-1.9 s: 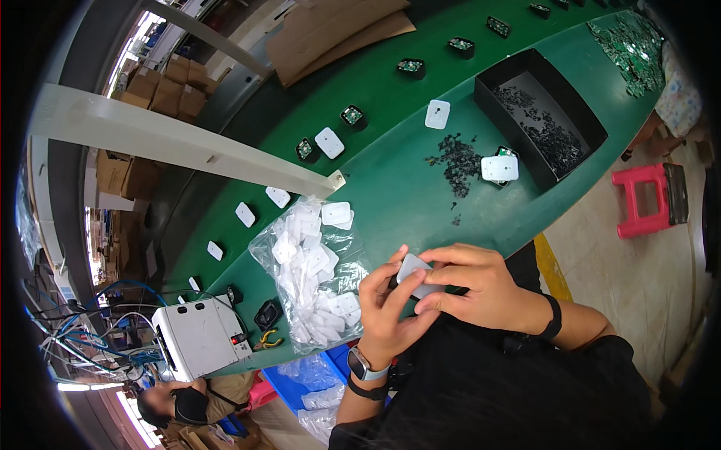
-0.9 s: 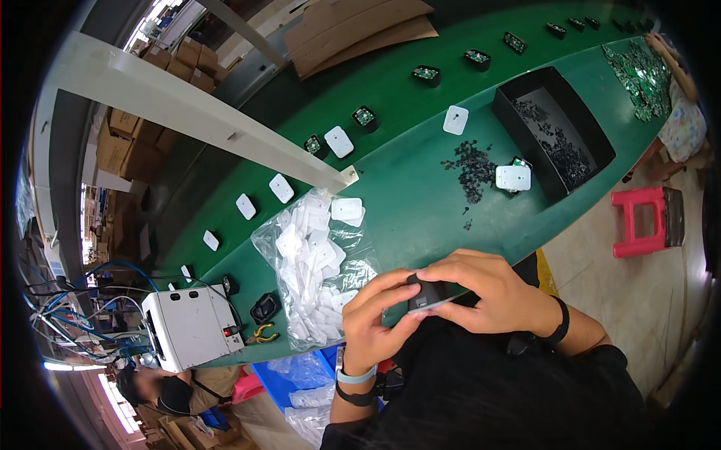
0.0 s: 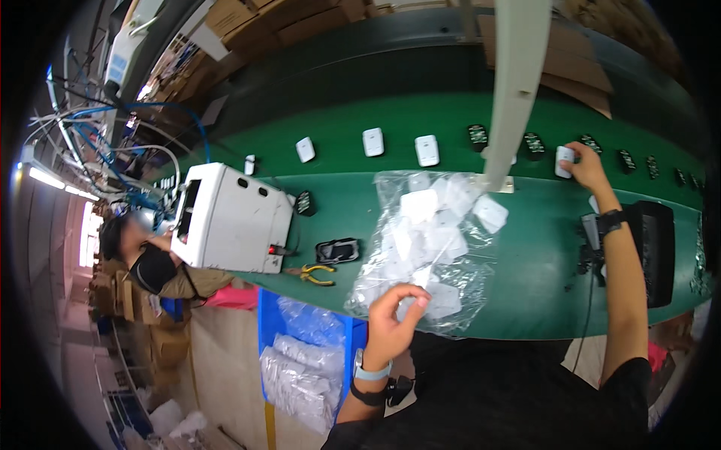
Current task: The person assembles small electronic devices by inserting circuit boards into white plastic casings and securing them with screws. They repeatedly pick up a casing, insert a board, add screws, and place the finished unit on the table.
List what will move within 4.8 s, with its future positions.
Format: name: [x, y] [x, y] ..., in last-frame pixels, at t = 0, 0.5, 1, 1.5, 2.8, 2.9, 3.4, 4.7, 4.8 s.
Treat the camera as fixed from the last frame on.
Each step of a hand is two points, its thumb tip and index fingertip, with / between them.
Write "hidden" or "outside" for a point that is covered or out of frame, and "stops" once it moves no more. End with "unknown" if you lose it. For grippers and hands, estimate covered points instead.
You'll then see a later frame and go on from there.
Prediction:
white plastic cover: [490, 213] [490, 213] [490, 213] [490, 213] [540, 296] [537, 301] [540, 306] [531, 304] [527, 301]
left hand: [421, 300]/[422, 296] [323, 244]/[319, 239] [462, 295]/[468, 283] [482, 247]/[482, 235] [528, 288]/[542, 266] [525, 285]/[548, 271] [540, 291]/[553, 279] [521, 301]/[530, 296] [522, 298]/[527, 295]
right hand: [563, 164]/[565, 147] [598, 199]/[603, 188] [575, 287]/[577, 281] [571, 276]/[573, 275] [565, 313]/[570, 307] [556, 321]/[565, 314] [553, 309]/[561, 305] [522, 325]/[529, 280] [520, 323]/[527, 281]

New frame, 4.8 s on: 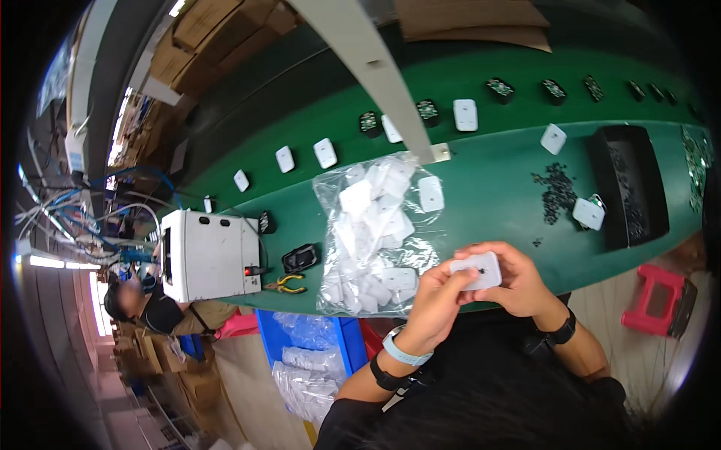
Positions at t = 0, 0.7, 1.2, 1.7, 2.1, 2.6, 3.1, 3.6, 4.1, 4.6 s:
white plastic cover: [475, 271] [521, 247] [525, 264] [522, 277] [538, 282] [515, 288] [509, 285] [507, 265] [509, 260] [503, 279]
black casing with circuit board: [267, 222] [269, 218] [264, 213] [452, 281] [487, 287] [492, 287] [498, 284] [497, 268] [501, 263] [503, 266]
left hand: [472, 268]/[479, 264] [279, 223]/[265, 222] [270, 221]/[259, 215] [444, 306]/[429, 255] [478, 311]/[467, 261] [485, 308]/[490, 264] [488, 306]/[495, 262] [491, 286]/[488, 242] stops
right hand: [475, 295]/[470, 251] [531, 266]/[518, 214] [533, 287]/[516, 228] [517, 306]/[519, 234] [524, 315]/[540, 245] [504, 314]/[518, 260] [505, 312]/[518, 264] [504, 294]/[514, 269] [507, 289]/[520, 270] [508, 292]/[517, 258]

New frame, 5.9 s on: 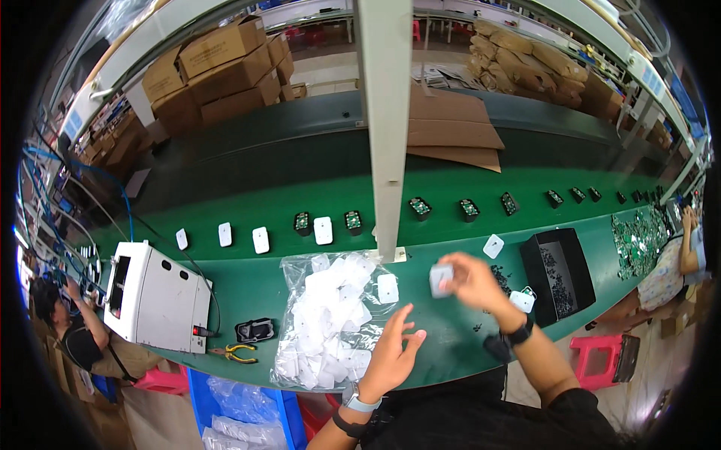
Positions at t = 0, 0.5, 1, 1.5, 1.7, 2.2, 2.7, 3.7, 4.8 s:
white plastic cover: [442, 280] [441, 220] [449, 224] stops
white plastic cover: hidden [361, 341] [362, 353] [363, 363] [362, 367] [354, 354] [447, 345] [454, 336] [445, 349]
left hand: [421, 331]/[410, 308] [392, 352]/[388, 342] [382, 352]/[376, 336] [368, 371]/[363, 351] [365, 376]/[363, 355] [360, 346]/[361, 332] [435, 350]/[435, 335] [447, 352]/[447, 329] [436, 348]/[442, 338]
right hand: [442, 284]/[439, 264] [449, 221]/[452, 205] [496, 302]/[496, 301] [480, 333]/[480, 328] [480, 332]/[482, 329] [484, 341]/[487, 338] [461, 354]/[468, 348] [467, 340]/[473, 333] [445, 375]/[437, 332]

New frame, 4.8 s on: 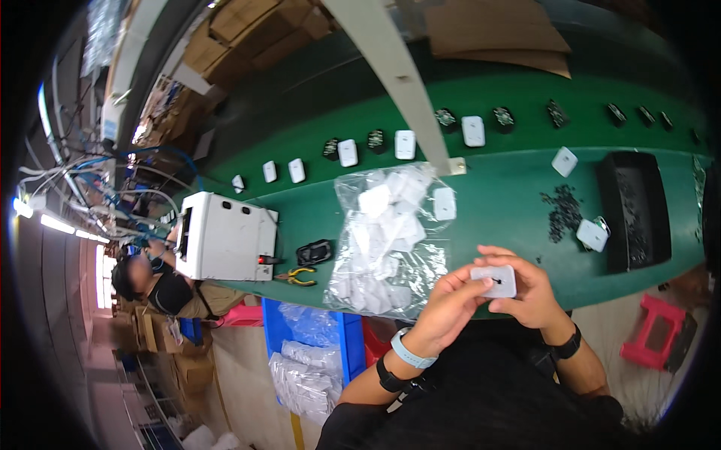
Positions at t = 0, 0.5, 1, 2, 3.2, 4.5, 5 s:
white plastic cover: [493, 281] [528, 264] [519, 272] [505, 272] [519, 285] [504, 124] [492, 128]
black casing with circuit board: [330, 148] [330, 148] [329, 149] [480, 272] [515, 283] hidden hidden
left hand: [486, 278]/[496, 266] [335, 154]/[329, 150] [331, 151]/[325, 156] [476, 282]/[472, 248] [505, 307]/[510, 265] [452, 253]/[447, 244] [449, 217]/[436, 208]
right hand: [488, 313]/[486, 259] [538, 277]/[523, 230] [525, 277]/[515, 238] [501, 288]/[503, 243] [508, 319]/[521, 263] [501, 137]/[510, 128] [567, 248]/[567, 246]

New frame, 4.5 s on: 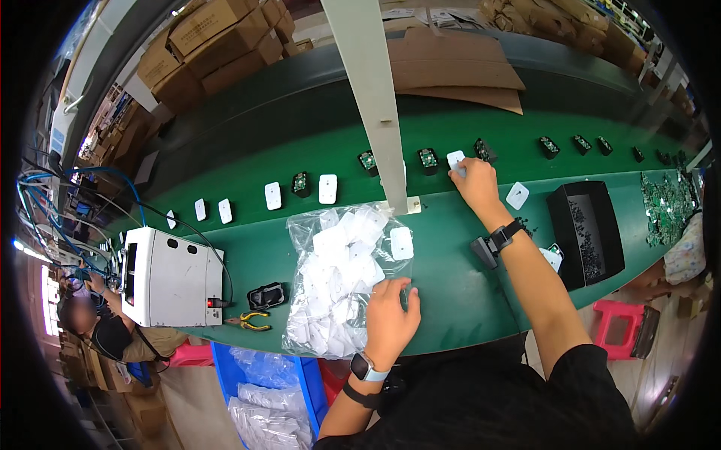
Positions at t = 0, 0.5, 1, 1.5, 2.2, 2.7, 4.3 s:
white plastic cover: [401, 243] [401, 238] [421, 267] [480, 303] [487, 326] [491, 319] [508, 289]
black casing with circuit board: [301, 183] [301, 183] [301, 183] [301, 183] [301, 183] [301, 183] [277, 190]
left hand: [413, 292]/[407, 283] [404, 256]/[391, 248] [405, 279]/[407, 260] [463, 305]/[461, 286] [478, 313]/[481, 300] [484, 324]/[488, 300] [279, 200]/[267, 199]
right hand: [452, 175]/[462, 165] [523, 275]/[524, 272] [499, 296]/[501, 292] [503, 314]/[511, 307] [496, 326]/[503, 318] [500, 323]/[507, 315] [515, 311]/[498, 264]

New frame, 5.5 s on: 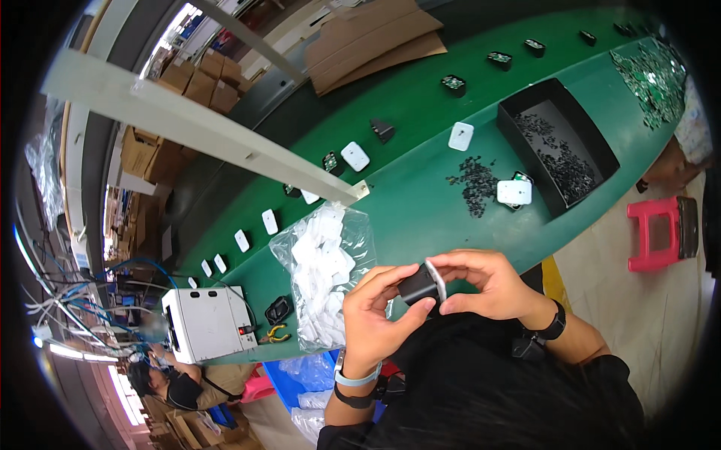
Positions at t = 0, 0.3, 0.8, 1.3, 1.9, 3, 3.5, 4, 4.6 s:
white plastic cover: [436, 281] [446, 282] [443, 287] [453, 291] [429, 287] [392, 228] [397, 128] [388, 132] [388, 132]
black casing with circuit board: [417, 286] [425, 286] [420, 290] [432, 296] [404, 296] [386, 239] hidden hidden hidden
left hand: [429, 301]/[416, 265] [438, 303]/[426, 265] [433, 312]/[418, 269] [442, 318]/[430, 276] [420, 308]/[407, 273] [390, 261]/[369, 237] [356, 275]/[345, 261] [338, 274]/[334, 261] [330, 265]/[324, 258]
right hand: [443, 311]/[428, 259] [451, 312]/[437, 262] [450, 321]/[436, 270] [458, 319]/[445, 272] [436, 321]/[439, 287] [414, 248]/[406, 225] [408, 140]/[410, 122] [610, 427]/[610, 444] [641, 386]/[587, 444]

